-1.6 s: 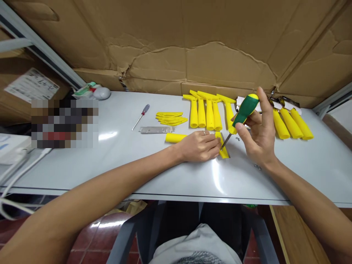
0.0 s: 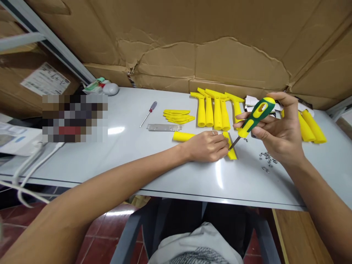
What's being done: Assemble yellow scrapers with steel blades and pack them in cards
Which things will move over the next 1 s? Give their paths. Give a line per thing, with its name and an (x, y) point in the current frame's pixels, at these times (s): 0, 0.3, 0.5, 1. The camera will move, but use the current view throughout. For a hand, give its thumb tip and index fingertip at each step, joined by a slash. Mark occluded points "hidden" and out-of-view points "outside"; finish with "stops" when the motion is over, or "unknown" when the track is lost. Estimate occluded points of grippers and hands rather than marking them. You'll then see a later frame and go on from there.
right hand: (252, 142)/(268, 100) (246, 144)/(271, 100) (239, 142)/(269, 100) (239, 138)/(263, 97)

